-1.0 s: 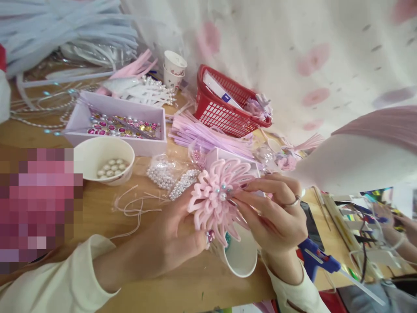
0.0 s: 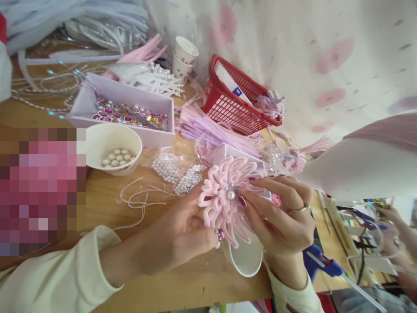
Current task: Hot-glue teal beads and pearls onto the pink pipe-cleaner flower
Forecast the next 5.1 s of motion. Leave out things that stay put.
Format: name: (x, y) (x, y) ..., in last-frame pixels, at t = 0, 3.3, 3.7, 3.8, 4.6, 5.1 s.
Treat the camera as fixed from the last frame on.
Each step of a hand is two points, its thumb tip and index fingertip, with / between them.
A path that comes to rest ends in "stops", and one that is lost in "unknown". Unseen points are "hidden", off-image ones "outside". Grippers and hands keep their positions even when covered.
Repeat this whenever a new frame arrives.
pink pipe-cleaner flower: (230, 197) (227, 193) (228, 193) (232, 196) (235, 196) (240, 199)
blue hot glue gun: (322, 263) (365, 293) outside outside (335, 301) (323, 291)
left hand: (226, 233)/(239, 202) (218, 224)/(227, 188) (216, 225)/(225, 192) (218, 227)/(227, 199) (230, 241)/(231, 192) (232, 240)/(238, 203)
right hand: (249, 196)/(241, 195) (328, 265)/(331, 267) unknown

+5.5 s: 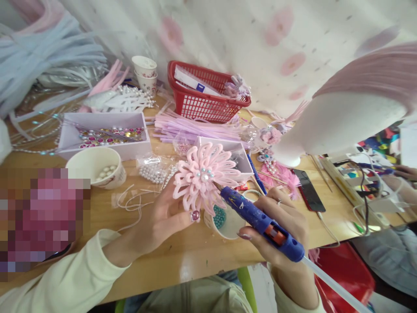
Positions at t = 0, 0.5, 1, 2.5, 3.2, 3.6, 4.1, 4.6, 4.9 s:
pink pipe-cleaner flower: (205, 177) (204, 177) (196, 169) (194, 169) (192, 167) (195, 171) stops
blue hot glue gun: (261, 223) (265, 221) (339, 224) (304, 216) stops
left hand: (203, 211)/(202, 179) (202, 210)/(201, 173) (192, 197)/(199, 175) (195, 198)/(194, 193) (192, 194)/(192, 174) (195, 201)/(197, 172) (197, 205)/(197, 175) (195, 203)/(195, 175) (194, 203)/(196, 172)
right hand: (235, 227)/(253, 221) (238, 221)/(255, 220) (316, 207)/(307, 213) (243, 225)/(237, 236) (228, 213)/(235, 228) (214, 176)/(210, 177) (214, 176)/(209, 175) (215, 176)/(209, 174) (217, 178)/(209, 174)

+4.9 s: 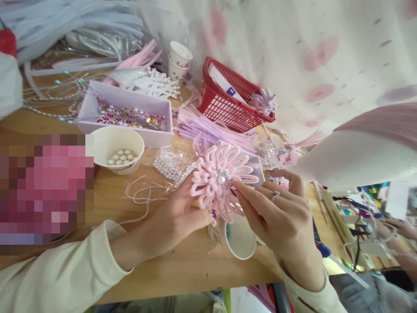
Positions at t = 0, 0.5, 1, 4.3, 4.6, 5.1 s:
pink pipe-cleaner flower: (222, 179) (221, 179) (222, 180) (207, 171) stops
left hand: (213, 212)/(223, 180) (220, 211)/(227, 179) (221, 213)/(225, 183) (208, 198)/(197, 172) stops
right hand: (242, 190)/(235, 186) (246, 209)/(233, 189) (241, 210)/(230, 190) (337, 202)/(303, 195) (320, 210)/(303, 207) (340, 200)/(318, 199)

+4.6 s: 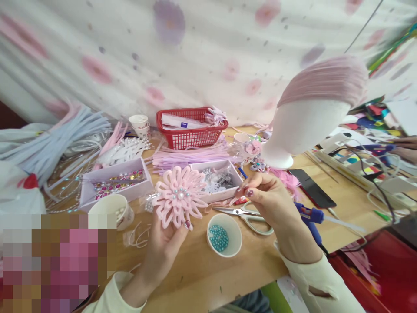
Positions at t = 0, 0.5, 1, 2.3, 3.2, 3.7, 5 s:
right hand: (242, 191)/(245, 191) (255, 176)/(252, 180) (248, 176)/(241, 178) (283, 203)/(283, 221) (277, 211)/(272, 204) (294, 194)/(303, 223) (263, 204)/(262, 177)

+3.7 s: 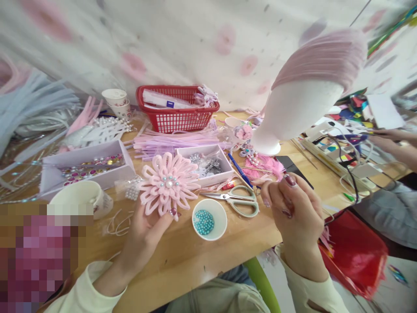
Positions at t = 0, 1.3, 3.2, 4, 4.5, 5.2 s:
pink pipe-cleaner flower: (168, 183) (170, 184) (173, 186) (170, 193) stops
blue hot glue gun: (296, 197) (296, 197) hidden (205, 215) (206, 211) (210, 209)
left hand: (172, 204)/(165, 191) (174, 204)/(164, 187) (175, 214)/(172, 188) (177, 214)/(181, 201) (174, 217)/(171, 206) (177, 219)/(176, 204)
right hand: (283, 177)/(287, 206) (251, 188)/(251, 161) unknown

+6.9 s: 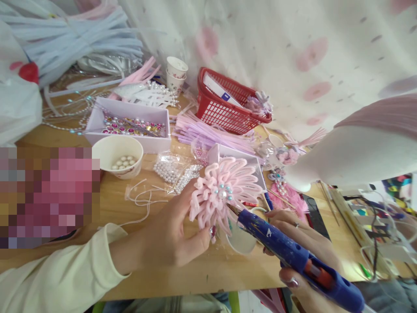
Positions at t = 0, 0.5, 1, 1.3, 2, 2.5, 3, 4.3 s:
pink pipe-cleaner flower: (223, 193) (224, 193) (226, 196) (226, 195) (219, 187) (216, 184) (216, 184) (211, 180)
blue hot glue gun: (293, 255) (293, 254) (298, 261) (303, 264) (355, 259) (311, 241) (320, 239) hidden
left hand: (216, 230)/(225, 198) (214, 230)/(222, 201) (213, 233)/(227, 187) (212, 236)/(228, 184) (215, 217)/(215, 189) (214, 216)/(212, 187) (214, 213)/(212, 183) (208, 206)/(207, 186)
right hand: (278, 275)/(265, 241) (277, 275)/(263, 240) (280, 277)/(276, 260) (284, 282)/(278, 261) (319, 242)/(317, 240) (316, 243)/(313, 239) (304, 263)/(296, 275) (241, 195)/(240, 202)

